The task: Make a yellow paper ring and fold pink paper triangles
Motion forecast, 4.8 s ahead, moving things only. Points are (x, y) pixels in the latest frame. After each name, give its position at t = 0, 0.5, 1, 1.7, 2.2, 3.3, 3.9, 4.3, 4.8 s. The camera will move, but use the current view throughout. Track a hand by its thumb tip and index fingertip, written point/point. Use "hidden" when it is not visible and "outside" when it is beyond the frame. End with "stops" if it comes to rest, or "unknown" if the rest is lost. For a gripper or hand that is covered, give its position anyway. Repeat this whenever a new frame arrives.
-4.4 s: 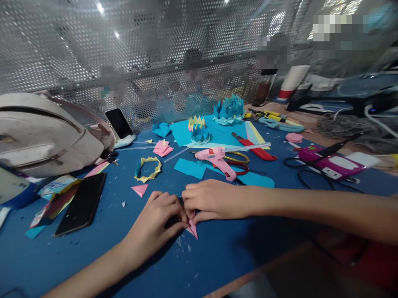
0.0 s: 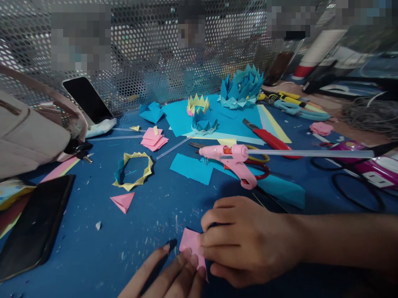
pink folded paper triangle: (192, 246) (195, 253) (196, 270) (200, 297) outside outside outside outside outside
right hand: (208, 268)/(213, 256) (208, 270)/(211, 257) (197, 250)/(195, 242) (203, 256)/(200, 250) (204, 263)/(201, 263) (194, 266)/(195, 248) (195, 266)/(198, 250) (197, 269)/(200, 254) (197, 273)/(199, 265)

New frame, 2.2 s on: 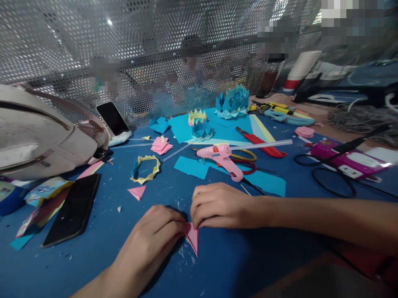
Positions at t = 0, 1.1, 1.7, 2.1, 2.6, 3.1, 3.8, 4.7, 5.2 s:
pink folded paper triangle: (192, 235) (193, 235) (194, 237) (194, 238) (191, 234) (193, 235) (192, 225) (190, 235) (161, 193)
left hand: (179, 230)/(189, 231) (189, 225)/(187, 224) (195, 232)/(188, 229) (196, 235)/(186, 234) (201, 233)/(186, 236) (204, 228)/(188, 248) (188, 215)/(189, 241) (186, 217)/(175, 246) (167, 183)/(156, 192)
right hand: (197, 226)/(196, 229) (191, 232)/(192, 222) (192, 233)/(195, 223) (194, 235)/(196, 225) (192, 233)/(194, 228) (188, 217)/(188, 214) (189, 238)/(205, 247) (197, 245)/(214, 263) (197, 233)/(205, 250)

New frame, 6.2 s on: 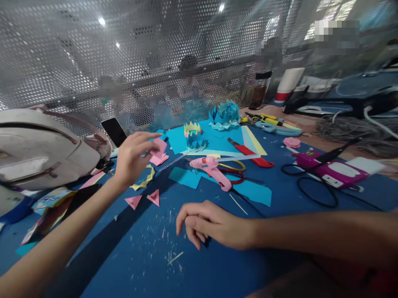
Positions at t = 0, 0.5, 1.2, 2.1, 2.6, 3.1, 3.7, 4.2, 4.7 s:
pink paper square: (158, 148) (185, 225) (180, 226) (181, 228) (180, 227) (181, 228) (182, 227) (180, 229) (188, 228)
left hand: (158, 147)/(160, 151) (177, 246)/(189, 235) (173, 249)/(177, 230) unknown
right hand: (181, 219)/(181, 234) (182, 228)/(187, 223) (186, 229)/(184, 226) (187, 230)/(187, 232) (187, 230)/(186, 232) (187, 230)/(187, 232) (185, 229)/(186, 231) (179, 240)/(177, 227) (194, 229)/(200, 231)

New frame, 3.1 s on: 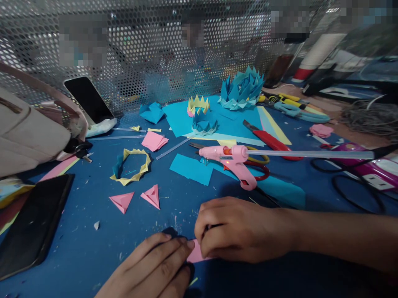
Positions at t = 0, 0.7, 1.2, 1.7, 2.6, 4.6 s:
pink paper square: (197, 252) (198, 251) (195, 255) (205, 251) (202, 256) (193, 250)
left hand: (177, 285)/(190, 267) (181, 278)/(198, 260) (185, 270)/(192, 262) outside/(198, 263) (195, 251)/(191, 246) (177, 270)/(192, 264)
right hand: (207, 257)/(204, 257) (207, 261)/(203, 257) (201, 285)/(188, 247) (218, 258)/(223, 254) (198, 255)/(205, 241) (210, 247)/(204, 249)

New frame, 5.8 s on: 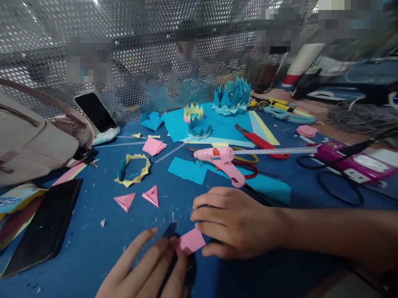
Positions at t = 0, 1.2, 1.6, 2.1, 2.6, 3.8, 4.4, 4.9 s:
pink paper square: hidden (191, 232) (194, 242) (192, 247) (194, 244) (193, 244) (191, 245) (190, 249)
right hand: (198, 252)/(199, 229) (195, 230)/(216, 230) (196, 245)/(206, 241) (196, 232)/(199, 231) (205, 239)/(196, 242) (206, 243)/(197, 244) (205, 233)/(208, 231) (198, 268)/(186, 244)

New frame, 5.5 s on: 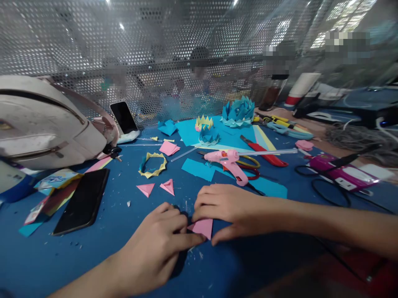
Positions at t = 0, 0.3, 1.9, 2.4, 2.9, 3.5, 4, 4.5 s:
pink paper square: (203, 228) (202, 228) (200, 223) (200, 224) (201, 226) (200, 216) (199, 225) (196, 222)
left hand: (183, 239)/(211, 240) (182, 235)/(202, 232) unknown
right hand: (207, 242)/(195, 223) (197, 220)/(200, 221) (203, 211)/(203, 217) (204, 216)/(202, 214) (203, 236)/(205, 216) (207, 220)/(207, 223) (209, 220)/(204, 225) (204, 219)/(202, 222)

